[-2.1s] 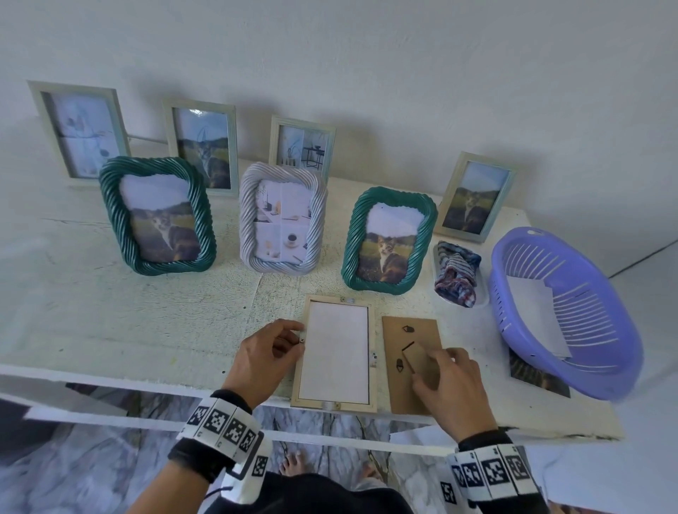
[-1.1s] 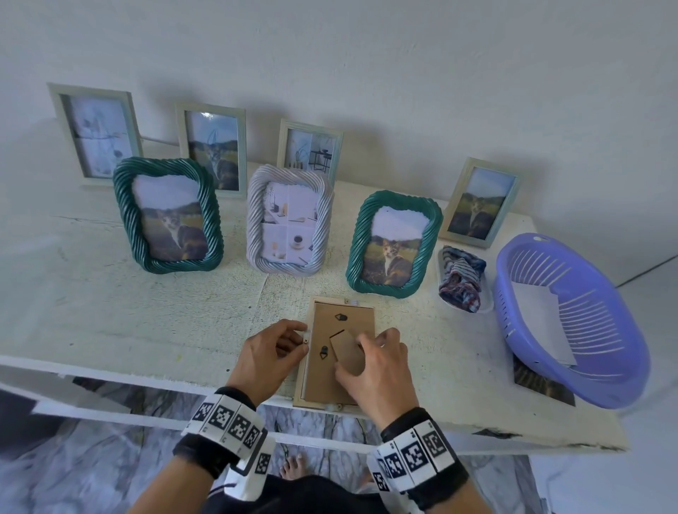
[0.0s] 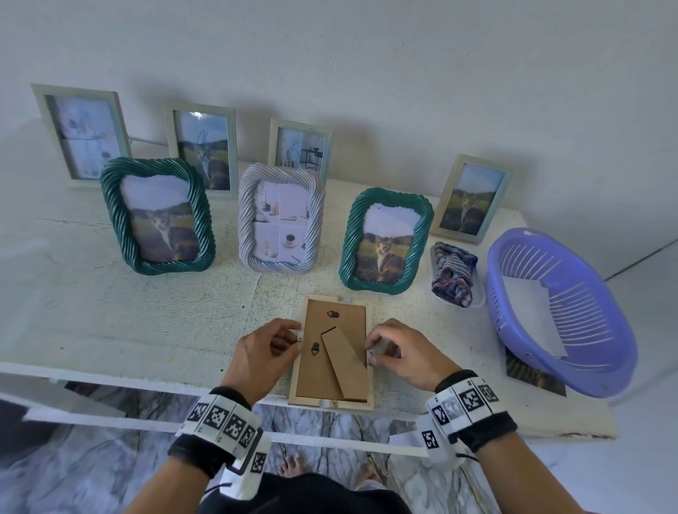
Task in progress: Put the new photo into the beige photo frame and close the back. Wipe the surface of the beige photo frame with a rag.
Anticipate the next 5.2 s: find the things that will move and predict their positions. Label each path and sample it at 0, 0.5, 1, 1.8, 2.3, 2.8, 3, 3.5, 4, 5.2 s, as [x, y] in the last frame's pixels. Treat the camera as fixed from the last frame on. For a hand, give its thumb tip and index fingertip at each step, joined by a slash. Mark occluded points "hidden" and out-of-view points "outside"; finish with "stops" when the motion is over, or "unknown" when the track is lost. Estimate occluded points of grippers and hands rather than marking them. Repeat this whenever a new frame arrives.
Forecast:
beige photo frame: [333, 353] [333, 352] [333, 353] [332, 352] [332, 352] [332, 351] [331, 351] [333, 352] [334, 350] [344, 335]
left hand: [299, 344]/[301, 329] [298, 346]/[300, 329] [299, 347]/[306, 328] [301, 345]/[305, 323] [301, 344]/[305, 323] [300, 345]/[303, 322] [299, 344]/[304, 322] [301, 344]/[305, 321] [299, 318]/[302, 299] [307, 308]/[314, 283]
right hand: [369, 359]/[368, 351] [361, 352]/[375, 352] [362, 352]/[377, 352] [355, 325]/[356, 306] [356, 327]/[347, 296] [338, 351]/[346, 303] [321, 409]/[340, 326] [325, 385]/[342, 329] [337, 351]/[352, 309] [442, 258]/[446, 250]

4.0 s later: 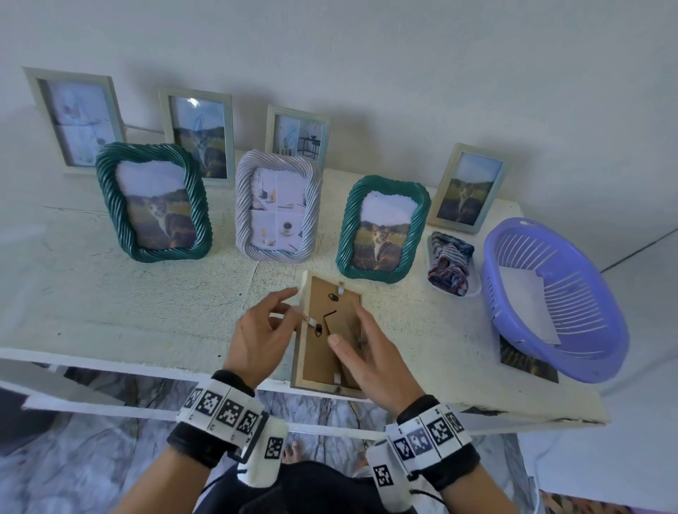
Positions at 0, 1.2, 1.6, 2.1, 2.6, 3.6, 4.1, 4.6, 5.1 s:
beige photo frame: [331, 336] [340, 321] [333, 319] [337, 313] [338, 315] [335, 320] [324, 323] [331, 329] [331, 326]
striped knitted rag: [450, 263] [450, 255] [450, 252] [410, 283] [347, 293] [348, 286] [323, 325] [340, 318] [348, 297]
left hand: [296, 304]/[298, 285] [304, 295]/[311, 270] [297, 292]/[300, 263] [310, 281]/[305, 252] [308, 283]/[306, 254] [303, 292]/[301, 260] [291, 289]/[288, 258] [295, 298]/[293, 267] [296, 293]/[293, 263]
right hand: [333, 336]/[348, 296] [438, 247]/[442, 239] [443, 261]/[445, 245] [410, 294]/[411, 268] [344, 344]/[337, 303] [352, 319]/[344, 288] [337, 361]/[319, 336] [357, 354]/[337, 330] [365, 333]/[345, 304]

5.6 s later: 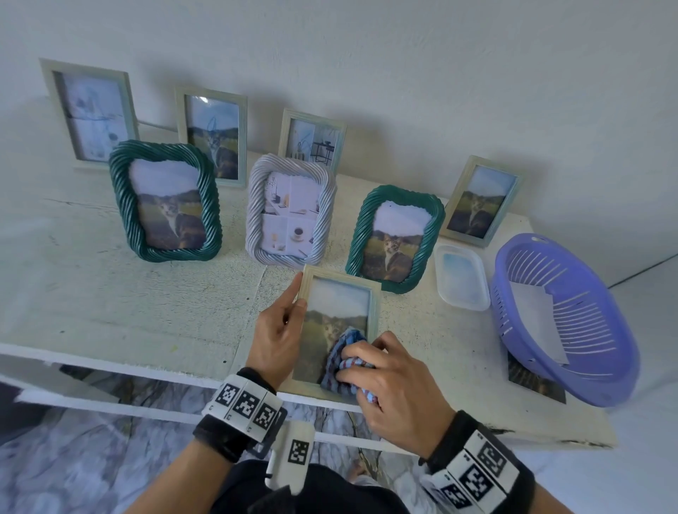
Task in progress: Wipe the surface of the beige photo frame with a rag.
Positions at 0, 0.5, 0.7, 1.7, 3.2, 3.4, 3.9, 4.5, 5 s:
beige photo frame: [333, 336] [336, 336] [333, 335] [354, 343] [345, 330] [347, 328] [343, 330] [323, 322] [324, 319]
striped knitted rag: [345, 361] [333, 361] [333, 363] [366, 307] [353, 366] [357, 333] [342, 344] [455, 323] [459, 267]
left hand: [297, 302]/[297, 272] [298, 304]/[298, 274] [296, 304]/[296, 274] [318, 312]/[314, 278] [309, 295]/[308, 262] [312, 291]/[313, 258] [311, 294]/[312, 263] [288, 290]/[289, 262] [290, 286]/[292, 259]
right hand: [360, 390]/[338, 387] [351, 388]/[322, 381] [354, 393]/[325, 383] [357, 342]/[364, 314] [371, 396]/[355, 383] [371, 361]/[358, 340] [357, 375]/[336, 346] [445, 315]/[434, 300] [445, 272]/[454, 256]

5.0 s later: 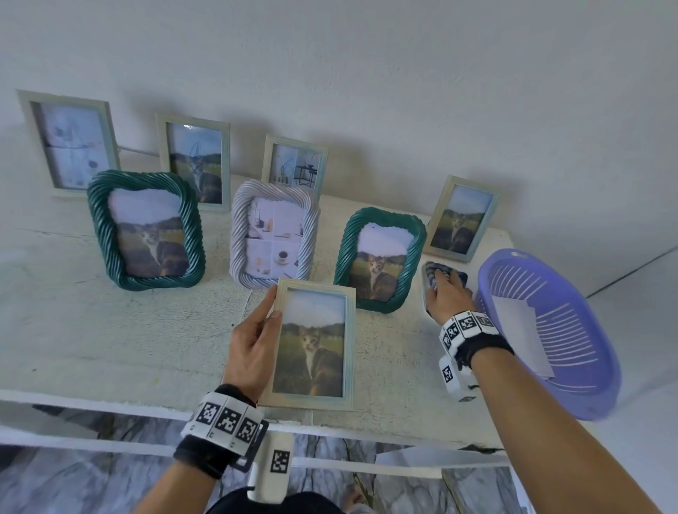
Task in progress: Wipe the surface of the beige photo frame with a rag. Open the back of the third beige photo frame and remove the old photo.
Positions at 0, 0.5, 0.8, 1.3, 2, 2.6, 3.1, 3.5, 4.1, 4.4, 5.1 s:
beige photo frame: [310, 343] [322, 332] [340, 331] [332, 329] [362, 335] [422, 170] [408, 161] [388, 196] [386, 205] [391, 195] [391, 195]
beige photo frame: [295, 174] [295, 174] [295, 174] [295, 174] [295, 174] [295, 174] [295, 174] [295, 174] [295, 174] [295, 174] [307, 160]
left hand: [276, 312]/[276, 284] [283, 299]/[287, 281] [324, 304]/[308, 287] [346, 304]/[352, 307] [297, 266]/[340, 300] [398, 78]/[409, 128] [403, 108]/[399, 136] [384, 151]/[378, 173] [384, 149]/[375, 166] [358, 113]/[355, 117] [287, 127]/[289, 124]
right hand: [430, 290]/[438, 273] [382, 320]/[368, 317] [383, 323]/[360, 313] [341, 343]/[343, 314] [410, 308]/[376, 340] [483, 155]/[469, 151] [450, 140]/[445, 144] [427, 172]/[423, 186] [425, 180]/[420, 190] [413, 131]/[415, 143] [335, 133]/[340, 139]

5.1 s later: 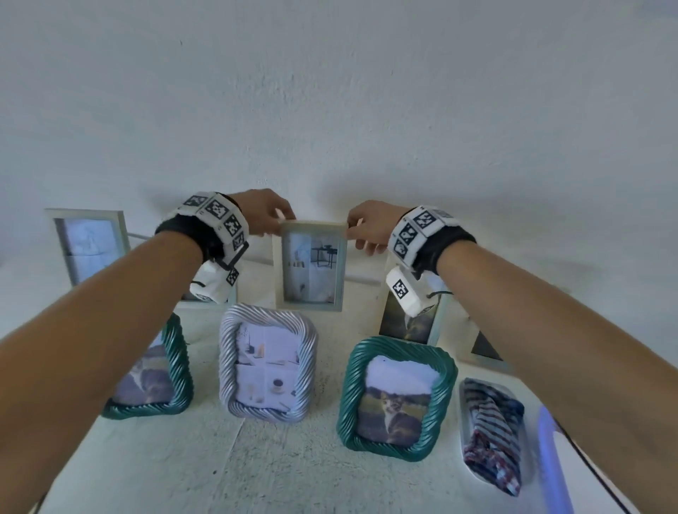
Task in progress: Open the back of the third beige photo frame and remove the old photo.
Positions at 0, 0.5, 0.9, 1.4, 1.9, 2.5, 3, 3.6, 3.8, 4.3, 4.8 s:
beige photo frame: [310, 266] [374, 298] outside outside outside outside outside outside outside outside outside
left hand: [289, 231]/[294, 224] [330, 204]/[337, 196] [307, 410]/[317, 401] outside/[302, 457] outside/[298, 479] outside/[285, 510] outside outside outside/[288, 506] stops
right hand: [344, 233]/[351, 236] [439, 267]/[423, 239] [399, 476]/[387, 430] outside/[367, 499] outside outside outside outside [354, 507]/[366, 484] [342, 489]/[363, 479] [363, 473]/[368, 467]

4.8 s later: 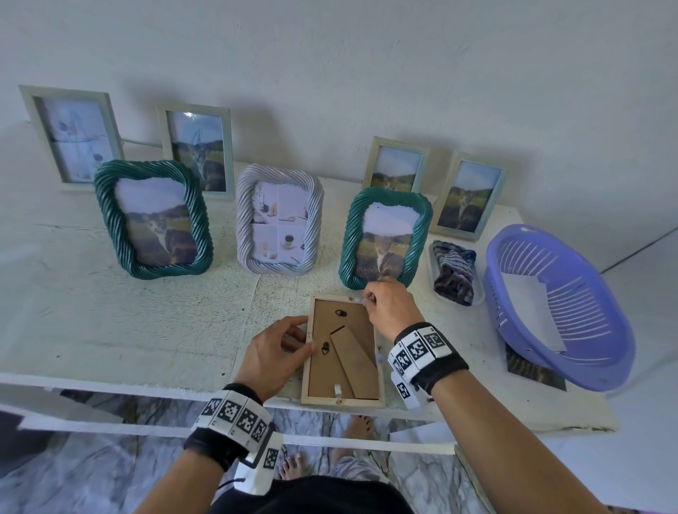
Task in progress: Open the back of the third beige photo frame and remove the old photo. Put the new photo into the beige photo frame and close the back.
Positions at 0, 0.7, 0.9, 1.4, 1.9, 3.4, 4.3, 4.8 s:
brown backing board with stand: [343, 350] [342, 349] [342, 351] [340, 349] [406, 352] [412, 371] stops
furniture collage photo: hidden hidden hidden hidden [345, 350] [375, 341] [391, 333] [513, 408]
left hand: [315, 344]/[308, 318] [315, 343]/[309, 318] [316, 344]/[310, 319] [308, 342]/[307, 318] [307, 341]/[308, 318] [317, 330]/[313, 311] [354, 323]/[368, 312] [503, 338]/[510, 310]
right hand: [362, 299]/[366, 297] [331, 404]/[339, 403] [331, 408]/[336, 407] [336, 369]/[342, 352] [408, 372]/[412, 347] [398, 326]/[404, 326] [422, 357]/[417, 338] [548, 443]/[540, 414]

